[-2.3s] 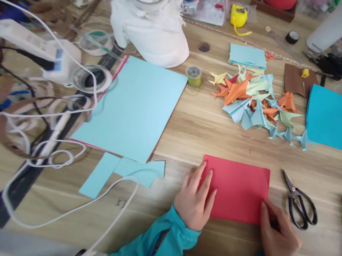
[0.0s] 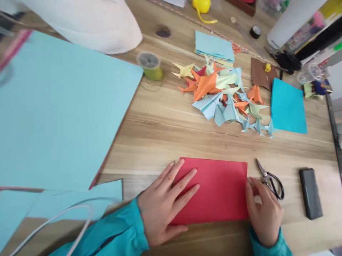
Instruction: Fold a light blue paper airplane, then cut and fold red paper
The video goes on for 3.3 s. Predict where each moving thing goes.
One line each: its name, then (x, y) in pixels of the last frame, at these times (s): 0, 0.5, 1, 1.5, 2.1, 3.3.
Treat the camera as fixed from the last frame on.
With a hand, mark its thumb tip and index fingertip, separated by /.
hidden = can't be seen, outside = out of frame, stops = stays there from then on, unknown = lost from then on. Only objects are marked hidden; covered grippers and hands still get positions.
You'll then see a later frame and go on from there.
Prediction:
left hand: (193, 229)/(200, 187) (196, 227)/(203, 188) (175, 200)/(188, 185) (188, 198)/(192, 175) (186, 194)/(191, 173) (182, 191)/(196, 175)
right hand: (247, 186)/(248, 178) (244, 175)/(245, 166) (244, 176)/(246, 166) (242, 177)/(243, 169) (243, 177)/(242, 170) (240, 179)/(240, 168)

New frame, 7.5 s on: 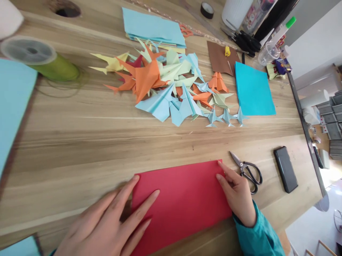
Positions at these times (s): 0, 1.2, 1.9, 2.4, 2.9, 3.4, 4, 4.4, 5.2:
red paper sheet: (183, 203) (187, 199) (192, 189) stops
right hand: (218, 176)/(217, 163) (220, 175)/(220, 162) (214, 187)/(218, 162) (209, 187)/(218, 164) (210, 188)/(219, 163) (211, 185)/(219, 159) (213, 183)/(222, 159) (213, 184)/(222, 159) (209, 186)/(220, 158)

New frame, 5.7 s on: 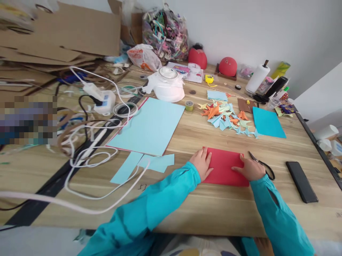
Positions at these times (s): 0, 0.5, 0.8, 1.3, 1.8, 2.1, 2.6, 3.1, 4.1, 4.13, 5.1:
left hand: (213, 168)/(210, 153) (213, 182)/(222, 159) (211, 185)/(225, 160) (217, 178)/(225, 158) (224, 159)/(224, 157) (224, 164)/(227, 158) (224, 169)/(226, 155) (224, 168)/(226, 155) (226, 184)/(227, 158) stops
right hand: (233, 167)/(241, 156) (232, 167)/(240, 155) (232, 167)/(240, 156) (233, 161)/(240, 156) (235, 160)/(239, 157) (236, 160)/(240, 156) (235, 162)/(240, 155) (235, 162)/(240, 155) (234, 164)/(241, 155) (234, 164)/(241, 155) (225, 173)/(230, 159)

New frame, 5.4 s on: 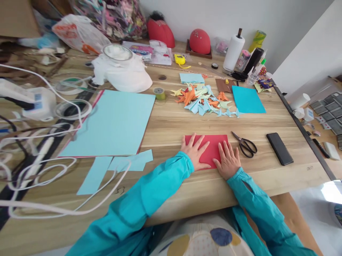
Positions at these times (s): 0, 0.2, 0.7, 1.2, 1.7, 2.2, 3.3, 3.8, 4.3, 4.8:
red paper sheet: (207, 151) (206, 152) (205, 152) (205, 153) (204, 153) (204, 154) (200, 142) stops
right hand: (214, 159)/(219, 144) (211, 163)/(218, 144) (211, 164)/(217, 145) (210, 165)/(216, 145) (212, 160)/(217, 145) (212, 160)/(217, 145) (202, 163)/(201, 155) (224, 161)/(222, 154) (220, 159)/(219, 153) (220, 154)/(219, 156)

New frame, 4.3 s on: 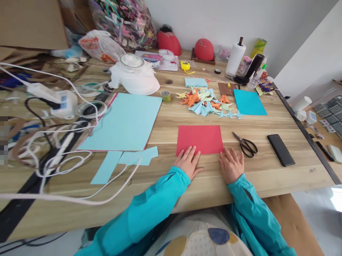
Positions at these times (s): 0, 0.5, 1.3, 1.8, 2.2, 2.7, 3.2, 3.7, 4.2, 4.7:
right hand: (221, 158)/(220, 152) (221, 153)/(220, 155) (220, 154)/(220, 154) (219, 153)/(218, 156) (221, 156)/(222, 157) (218, 153)/(218, 156) (228, 157)/(228, 159) (248, 140)/(243, 134) (219, 139)/(219, 141) (209, 152)/(204, 152)

